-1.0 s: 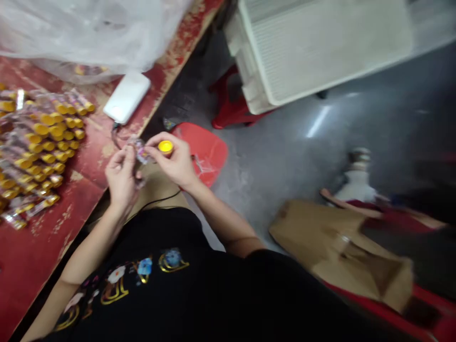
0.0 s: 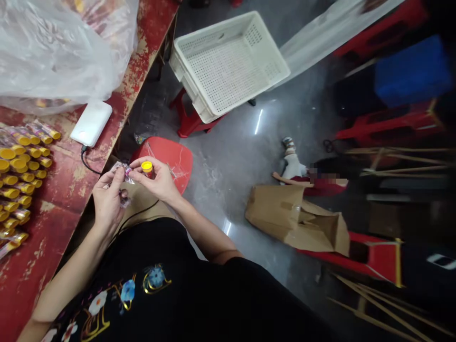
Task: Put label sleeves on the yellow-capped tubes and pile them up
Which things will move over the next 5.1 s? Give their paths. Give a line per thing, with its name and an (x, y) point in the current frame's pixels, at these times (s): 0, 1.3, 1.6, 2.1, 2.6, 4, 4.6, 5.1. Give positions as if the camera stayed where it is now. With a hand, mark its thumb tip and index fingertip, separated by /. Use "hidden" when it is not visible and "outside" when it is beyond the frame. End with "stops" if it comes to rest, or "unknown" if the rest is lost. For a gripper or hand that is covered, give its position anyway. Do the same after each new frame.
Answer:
bunch of label sleeves: (124, 195) (128, 196) (135, 194) (125, 206) (131, 191) (95, 227) (97, 226) (87, 225)
yellow-capped tube: (147, 168) (153, 169) (175, 168) (151, 175) (153, 173) (110, 197) (105, 200) (91, 204)
left hand: (124, 168)/(121, 174) (125, 166)/(124, 174) (126, 156)/(129, 166) (120, 167)/(126, 174) (139, 160)/(135, 156) (92, 193)/(101, 189) (95, 194)/(98, 191) (79, 193)/(90, 190)
right hand: (123, 176)/(128, 170) (140, 171)/(139, 169) (173, 165)/(165, 156) (150, 180)/(157, 169) (163, 178)/(148, 167) (117, 194)/(114, 193) (110, 197)/(110, 194) (103, 200)/(89, 199)

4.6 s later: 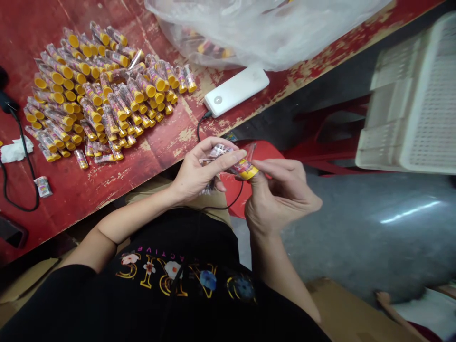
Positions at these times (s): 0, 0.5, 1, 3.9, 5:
bunch of label sleeves: (209, 183) (204, 177) (185, 174) (195, 164) (264, 172)
yellow-capped tube: (240, 165) (228, 159) (207, 138) hidden hidden
left hand: (250, 153)/(236, 151) (241, 141)/(228, 145) (190, 130)/(192, 137) (205, 126)/(198, 129) (326, 115)/(280, 141)
right hand: (247, 166)/(249, 163) (238, 163)/(240, 154) (217, 136)/(217, 128) unknown

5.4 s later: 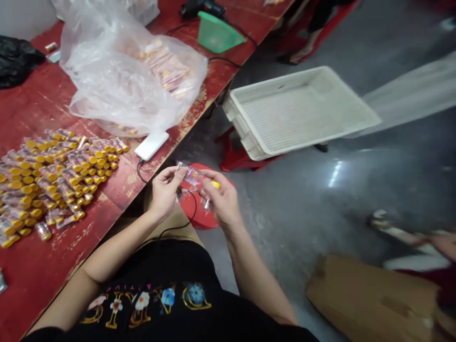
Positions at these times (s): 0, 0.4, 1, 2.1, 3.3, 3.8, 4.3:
bunch of label sleeves: (178, 193) (188, 194) (195, 201) (151, 207) (128, 199) (131, 195) (137, 195)
yellow-capped tube: (211, 193) (230, 191) (242, 193) (159, 190) hidden hidden hidden
large translucent plastic bag of tubes: (132, 74) (132, 74) (132, 74) (132, 74) hidden (134, 86) (134, 86)
left hand: (186, 169)/(182, 171) (195, 163)/(187, 177) (205, 172)/(197, 179) (144, 183)/(150, 174) (121, 178)/(125, 186) (129, 177)/(129, 181) (131, 170)/(134, 178)
right hand: (203, 179)/(200, 177) (241, 180)/(226, 179) (239, 193)/(247, 187) (165, 190)/(164, 187) unknown

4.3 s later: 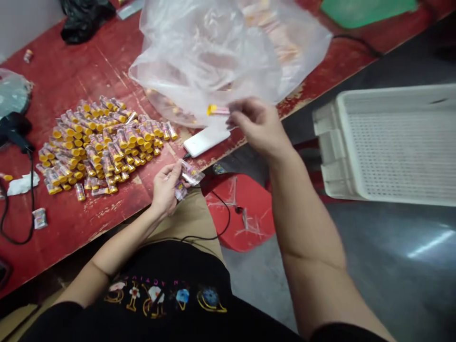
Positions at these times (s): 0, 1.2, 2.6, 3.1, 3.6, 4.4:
bunch of label sleeves: (181, 190) (204, 200) (224, 213) (228, 210) (207, 175) (177, 190)
yellow-capped tube: (219, 110) (254, 208) (249, 201) (253, 191) (247, 170) (152, 122)
left hand: (186, 161)/(182, 168) (214, 168)/(208, 178) (247, 189)/(234, 175) (259, 189)/(237, 165) (253, 166)/(235, 136) (174, 174)/(167, 167)
right hand: (227, 120)/(226, 117) (244, 206)/(251, 196) (249, 217)/(249, 196) (266, 202)/(259, 193) (251, 195)/(277, 176) (151, 123)/(155, 121)

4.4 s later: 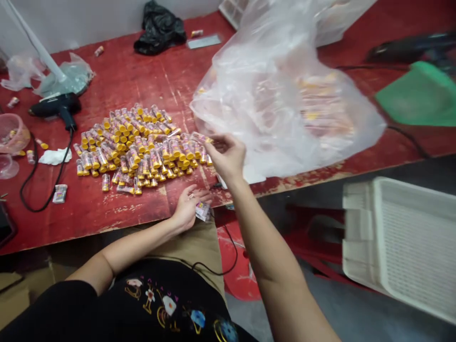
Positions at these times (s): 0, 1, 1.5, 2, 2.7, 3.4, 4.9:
bunch of label sleeves: (203, 211) (196, 206) (210, 213) (216, 222) (229, 237) (262, 249) (195, 226)
yellow-capped tube: hidden hidden hidden hidden (258, 259) (299, 278) (215, 217)
left hand: (206, 195)/(197, 185) (211, 185)/(201, 188) (227, 194)/(211, 196) (240, 205)/(221, 198) (260, 223)/(240, 211) (298, 223)/(268, 224) (220, 223)/(214, 196)
right hand: (205, 142)/(207, 140) (275, 107)/(276, 105) unknown

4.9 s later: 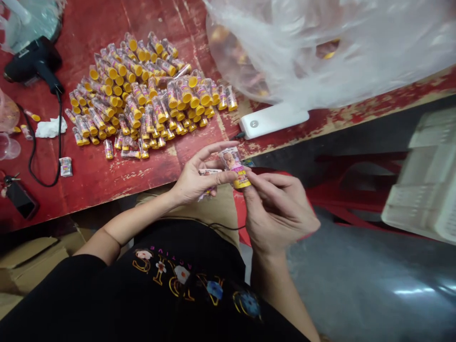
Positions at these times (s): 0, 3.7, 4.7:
bunch of label sleeves: (209, 182) (236, 160) (265, 172)
left hand: (244, 174)/(234, 143) (262, 160)/(254, 152) (291, 157)/(273, 159)

